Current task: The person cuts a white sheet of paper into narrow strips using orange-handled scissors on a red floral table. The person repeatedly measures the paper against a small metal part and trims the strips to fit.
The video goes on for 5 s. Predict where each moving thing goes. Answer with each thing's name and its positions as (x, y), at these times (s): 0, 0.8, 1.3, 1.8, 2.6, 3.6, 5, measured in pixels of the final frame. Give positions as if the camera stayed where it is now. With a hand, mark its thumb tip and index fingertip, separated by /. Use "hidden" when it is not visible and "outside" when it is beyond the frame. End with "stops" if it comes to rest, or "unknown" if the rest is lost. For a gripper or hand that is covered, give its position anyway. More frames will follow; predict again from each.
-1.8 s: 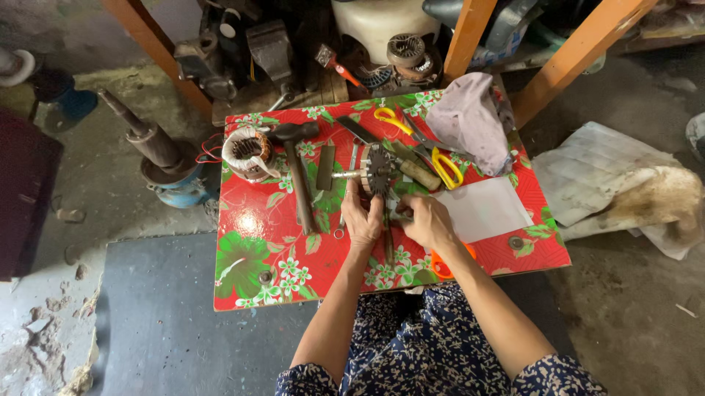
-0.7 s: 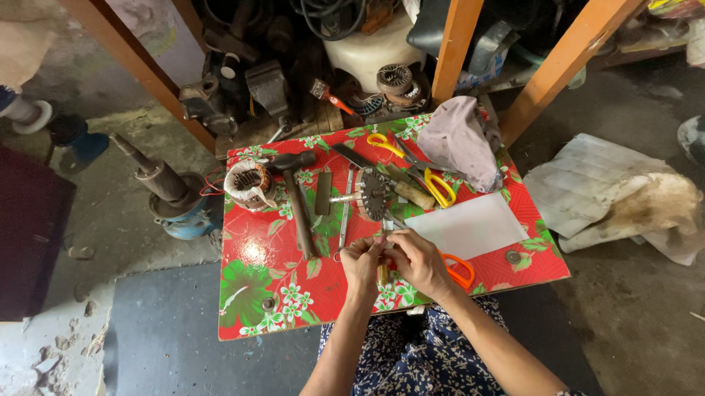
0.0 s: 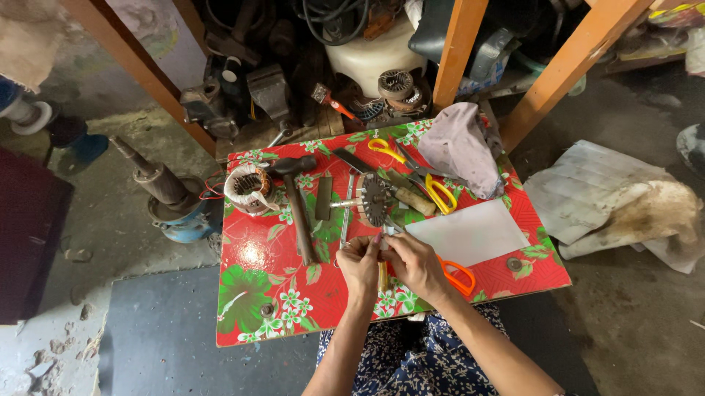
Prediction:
small white paper strip: (384, 240) (382, 224) (361, 198) stops
left hand: (377, 235)/(381, 240) (365, 230)/(368, 233) (372, 215)/(357, 203) (372, 219)/(361, 214) (377, 219)/(360, 213) (373, 220)/(347, 201) (374, 219)/(349, 203)
right hand: (388, 251)/(385, 238) (390, 227)/(384, 222) (371, 198)/(365, 195) (370, 199)/(365, 196) (368, 204)/(362, 200) (368, 204)/(362, 202) (367, 219)/(365, 200)

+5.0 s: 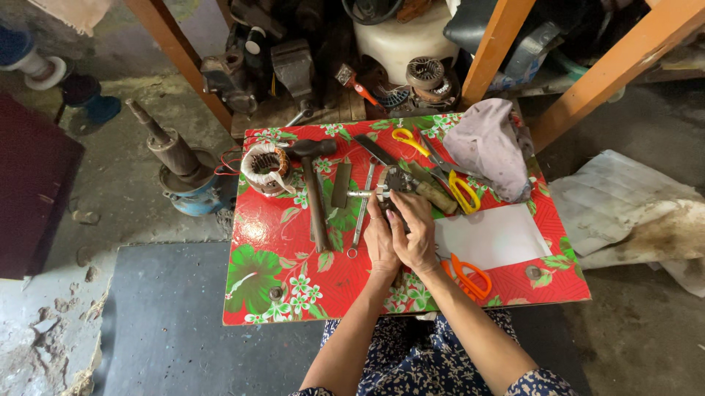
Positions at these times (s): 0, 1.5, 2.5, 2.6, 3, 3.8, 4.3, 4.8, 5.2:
left hand: (396, 211)/(372, 192) (398, 208)/(371, 188) (400, 213)/(373, 186) (398, 212)/(373, 186) (396, 210)/(374, 183) (403, 212)/(366, 186) (394, 212)/(372, 190) (398, 210)/(365, 189) (399, 211)/(390, 209)
right hand: (392, 211)/(392, 191) (397, 209)/(393, 191) (388, 216)/(393, 185) (389, 215)/(392, 185) (389, 215)/(392, 185) (394, 214)/(399, 186) (394, 212)/(393, 187) (400, 208)/(398, 188) (435, 221)/(431, 206)

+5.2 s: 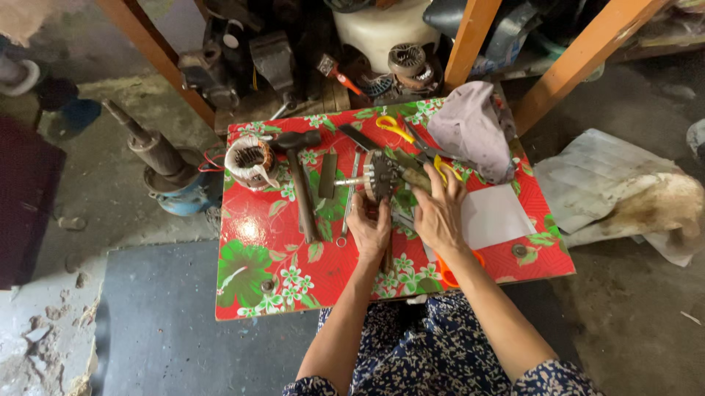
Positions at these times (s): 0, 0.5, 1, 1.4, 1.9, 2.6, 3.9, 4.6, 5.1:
left hand: (385, 199)/(375, 198) (384, 202)/(376, 199) (388, 214)/(379, 216) (389, 221)/(385, 218) (387, 219)/(384, 219) (387, 221)/(384, 218) (393, 211)/(392, 206) (391, 211)/(387, 220) (386, 207)/(388, 222)
right hand: (421, 207)/(416, 192) (418, 213)/(409, 201) (415, 210)/(405, 201) (412, 203)/(405, 195) (406, 205)/(404, 191) (412, 205)/(409, 196) (405, 206)/(403, 207) (400, 223)/(400, 208) (401, 223)/(397, 209)

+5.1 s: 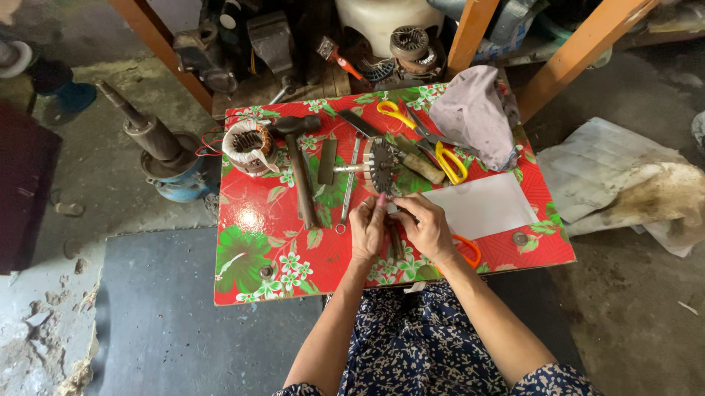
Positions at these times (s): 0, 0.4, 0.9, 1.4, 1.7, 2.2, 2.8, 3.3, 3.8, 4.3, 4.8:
small white paper strip: (391, 206) (392, 205) (393, 205) (393, 208) (393, 208) (393, 208) (396, 202) (408, 197) (412, 197) (407, 196) (378, 163)
left hand: (384, 197)/(386, 211) (388, 202)/(389, 209) (390, 205)/(392, 203) (390, 205)/(392, 207) (390, 205)/(389, 207) (387, 204)/(387, 208) (387, 205)/(390, 210) (391, 178)/(379, 179) (379, 178)/(369, 187) (381, 175)/(375, 173) (382, 177)/(377, 177)
right hand: (399, 212)/(395, 199) (391, 218)/(400, 205) (396, 214)/(398, 205) (396, 215)/(399, 208) (395, 215)/(398, 205) (398, 216)/(396, 202) (404, 215)/(398, 212) (414, 198)/(412, 200) (414, 197)/(415, 202) (411, 198)/(410, 200) (386, 163)/(386, 160)

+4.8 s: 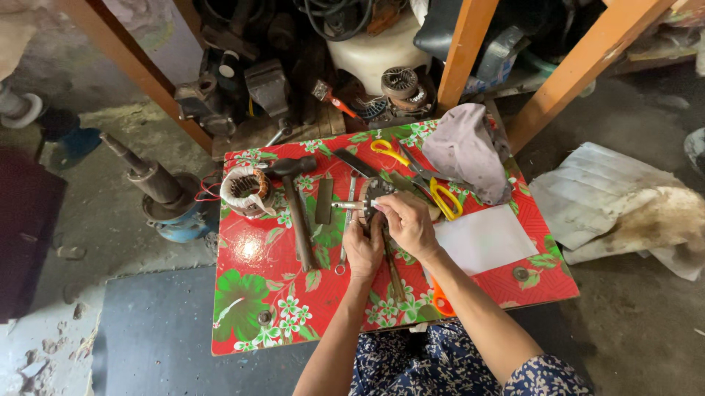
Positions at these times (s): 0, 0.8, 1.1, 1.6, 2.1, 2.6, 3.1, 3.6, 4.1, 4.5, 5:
left hand: (379, 216)/(374, 215) (377, 215)/(371, 216) (375, 220)/(369, 215) (380, 221)/(370, 216) (374, 216)/(364, 212) (376, 220)/(352, 200) (376, 219)/(352, 199) (374, 220)/(351, 198) (374, 220)/(351, 197) (374, 219)/(351, 201) (376, 218)/(350, 195)
right hand: (381, 203)/(380, 200) (373, 196)/(372, 197) (370, 201)/(371, 201) (373, 205)/(373, 205) (375, 217)/(379, 198) stops

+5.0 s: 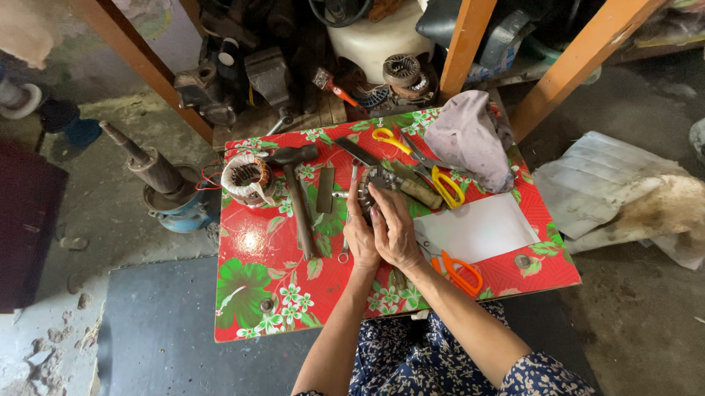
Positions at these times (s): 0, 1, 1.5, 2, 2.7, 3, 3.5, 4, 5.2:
orange-handled scissors: (444, 262) (444, 262) (444, 262) (444, 262) (444, 274) (435, 276) stops
left hand: (376, 206)/(350, 182) (373, 208)/(353, 185) (371, 207)/(353, 185) (372, 206)/(344, 185) (376, 207)/(359, 191) (377, 208)/(360, 192) (382, 213)/(355, 191) (382, 230)/(373, 229) (383, 226)/(385, 225)
right hand: (375, 209)/(373, 185) (374, 208)/(370, 185) (372, 208)/(370, 187) (374, 208)/(371, 189) (411, 240)/(414, 226) (416, 230)/(417, 216) (408, 236)/(399, 218) (400, 230)/(402, 225) (392, 239)/(393, 221)

